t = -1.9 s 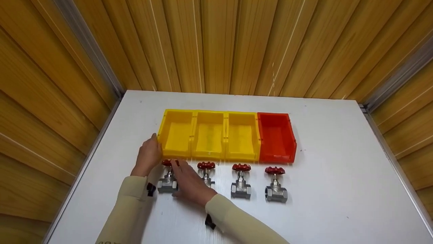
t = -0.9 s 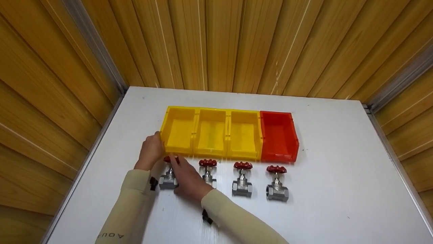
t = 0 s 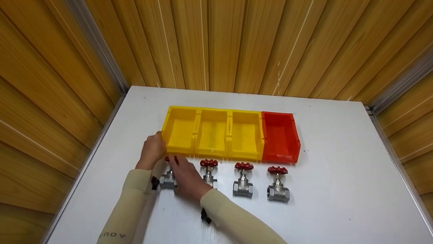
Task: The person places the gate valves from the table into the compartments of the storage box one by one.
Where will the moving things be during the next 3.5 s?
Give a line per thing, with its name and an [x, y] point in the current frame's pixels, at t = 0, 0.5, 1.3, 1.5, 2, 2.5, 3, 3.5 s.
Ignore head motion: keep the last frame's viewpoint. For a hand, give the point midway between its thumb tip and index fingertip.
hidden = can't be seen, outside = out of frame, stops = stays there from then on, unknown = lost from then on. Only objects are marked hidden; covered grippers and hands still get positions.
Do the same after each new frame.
steel gate valve with red handwheel: [170, 174] [170, 174] [172, 168] [173, 165] [174, 161] [174, 157] [175, 153] [176, 150]
right hand: [176, 172] [177, 172] [177, 165] [176, 166] [176, 163] [177, 157] [178, 154] [179, 151]

